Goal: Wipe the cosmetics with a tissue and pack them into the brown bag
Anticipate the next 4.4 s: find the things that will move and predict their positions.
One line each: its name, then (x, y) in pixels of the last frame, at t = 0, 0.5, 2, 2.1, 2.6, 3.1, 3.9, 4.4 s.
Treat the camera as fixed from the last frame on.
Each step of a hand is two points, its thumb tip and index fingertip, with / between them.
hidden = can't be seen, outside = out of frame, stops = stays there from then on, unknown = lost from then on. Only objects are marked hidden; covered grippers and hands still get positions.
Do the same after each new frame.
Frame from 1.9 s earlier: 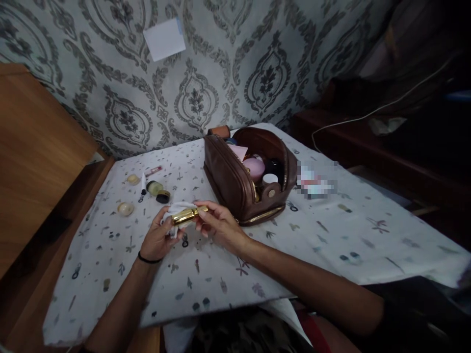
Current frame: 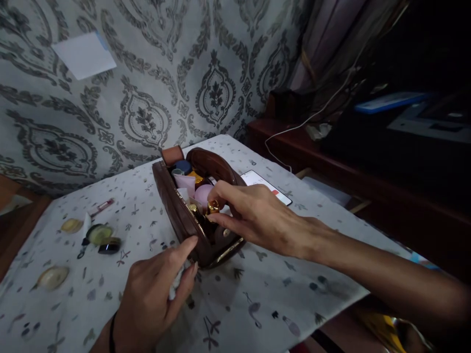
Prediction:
gold cosmetic tube: (213, 207) (210, 211) (208, 211) (208, 212) (206, 214) (209, 218) stops
crumpled white tissue: (177, 281) (175, 292) (172, 303) (171, 300) (149, 298) (148, 293) (143, 288) (103, 276)
left hand: (192, 265)/(202, 233) (188, 280)/(198, 254) (187, 291)/(194, 287) (183, 290)/(190, 288) (166, 284)/(173, 284) (163, 281)/(169, 283) (156, 275)/(162, 282) (108, 255)/(120, 254)
right hand: (214, 213)/(210, 207) (211, 221)/(204, 214) (199, 215)/(198, 206) (200, 216)/(197, 205) (207, 219)/(212, 218) (210, 224)/(211, 221) (200, 218)/(193, 202) (97, 305)/(120, 315)

